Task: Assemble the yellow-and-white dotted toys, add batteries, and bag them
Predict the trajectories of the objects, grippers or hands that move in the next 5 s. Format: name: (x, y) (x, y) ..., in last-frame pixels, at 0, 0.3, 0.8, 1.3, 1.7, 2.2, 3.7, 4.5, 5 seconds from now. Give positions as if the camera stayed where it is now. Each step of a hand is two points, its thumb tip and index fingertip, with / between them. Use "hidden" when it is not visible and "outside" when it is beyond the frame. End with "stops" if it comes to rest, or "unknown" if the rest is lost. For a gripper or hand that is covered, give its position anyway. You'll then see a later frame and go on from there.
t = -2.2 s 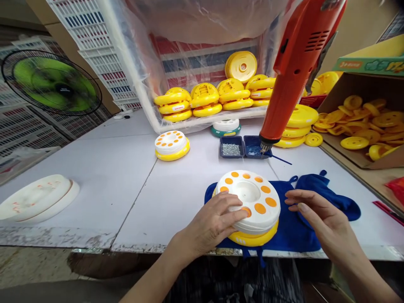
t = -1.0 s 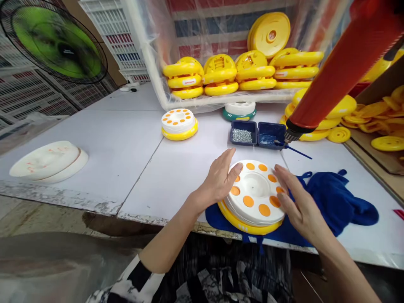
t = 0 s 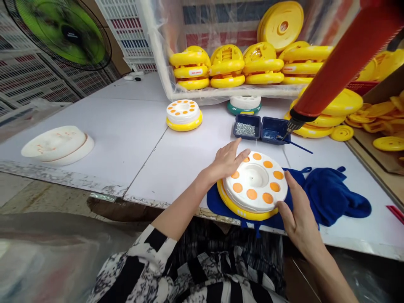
yellow-and-white dotted toy: (252, 183) (251, 184) (251, 189) (170, 156) (159, 144) stops
yellow-and-white dotted toy: (184, 114) (184, 114) (184, 114) (184, 114) (184, 114) (181, 112) (256, 183) stops
small round yellow cap: (342, 133) (342, 133) (342, 133) hidden hidden hidden (339, 124) (345, 140) (286, 220)
left hand: (249, 151)/(241, 141) (246, 149)/(238, 140) (216, 167)/(220, 181) (152, 152)/(156, 162) (146, 103)/(148, 108) (164, 87)/(173, 105) unknown
right hand: (276, 198)/(284, 173) (277, 197)/(284, 171) (280, 193)/(276, 179) (191, 156)/(191, 149) (198, 127)/(201, 124) (197, 118)/(201, 113) (331, 129)/(342, 119) (342, 143)/(334, 142) (284, 248)/(281, 203)

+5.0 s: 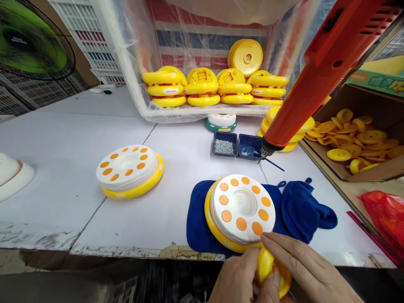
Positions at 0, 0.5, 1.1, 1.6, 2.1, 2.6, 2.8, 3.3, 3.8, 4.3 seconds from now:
small round yellow cap: (273, 269) (260, 204) (243, 202) stops
left hand: (287, 288)/(276, 264) (193, 218)/(194, 206) (188, 219)/(190, 207) stops
right hand: (274, 296)/(265, 243) (258, 222)/(250, 188) (248, 217)/(236, 185) (248, 214)/(236, 193) (252, 210)/(242, 187) (240, 213)/(245, 190) (249, 217)/(239, 188) (247, 215)/(243, 190) (246, 217)/(238, 191) (248, 214)/(235, 194)

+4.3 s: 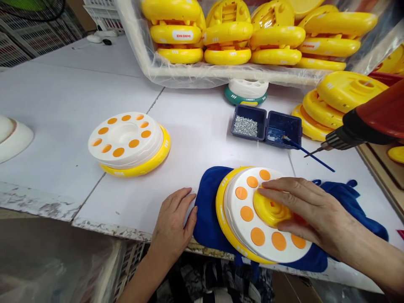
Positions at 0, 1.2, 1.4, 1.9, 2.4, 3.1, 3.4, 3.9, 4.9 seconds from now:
red electric screwdriver: (379, 116) (379, 116) (379, 116) hidden outside hidden hidden hidden hidden
left hand: (194, 207)/(197, 195) (194, 206)/(196, 195) (189, 207)/(194, 199) (238, 131)/(239, 133) (249, 131)/(245, 128) (252, 169)/(244, 175) (276, 217)/(284, 205) (312, 237)/(325, 195) (309, 231)/(325, 191)
right hand: (277, 225)/(260, 194) (278, 220)/(268, 195) outside unknown

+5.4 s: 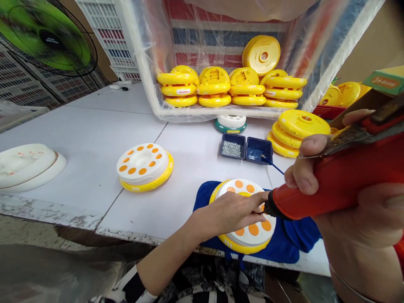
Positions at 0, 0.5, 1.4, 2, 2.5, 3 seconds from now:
red electric screwdriver: (347, 177) (343, 171) (346, 175) (339, 175) (337, 172) (321, 166)
small silver screw: hidden hidden (258, 210) (257, 209) (254, 205) (243, 199)
left hand: (264, 220)/(271, 199) (263, 224)/(259, 201) (265, 213)/(260, 216) (268, 218)/(259, 210) (251, 210)/(249, 197) (254, 220)/(249, 194)

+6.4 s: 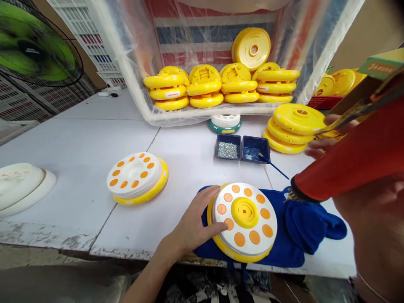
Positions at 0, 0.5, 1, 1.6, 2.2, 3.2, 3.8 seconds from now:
red electric screwdriver: (357, 156) (382, 124) stops
left hand: (227, 228)/(221, 190) (229, 251)/(222, 193) (230, 249)/(220, 192) (228, 244)/(219, 187) (231, 242)/(221, 185) (225, 233)/(213, 185) (221, 213)/(216, 191)
right hand: outside/(370, 129) (272, 246)/(276, 200) (267, 242)/(272, 199) unknown

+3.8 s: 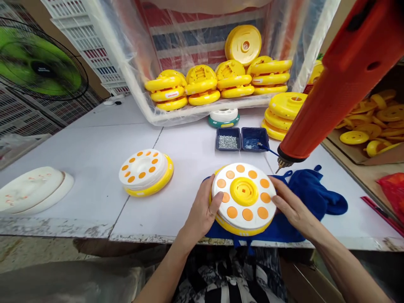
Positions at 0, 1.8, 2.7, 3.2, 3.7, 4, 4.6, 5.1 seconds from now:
yellow-and-white dotted toy: (243, 199) (170, 224) (215, 197) (217, 198) (220, 199) (221, 199) (224, 202) (224, 203)
yellow battery cover: hidden hidden hidden hidden hidden (297, 184) (301, 191) (251, 200)
left hand: (222, 194)/(218, 177) (145, 221)/(142, 204) (203, 188)/(201, 182) (203, 188)/(202, 182) (204, 190)/(202, 184) (204, 190)/(202, 184) (203, 194)/(204, 188) (203, 196)/(204, 190)
right hand: (271, 196)/(264, 180) (220, 216)/(215, 214) outside/(396, 186) outside unknown

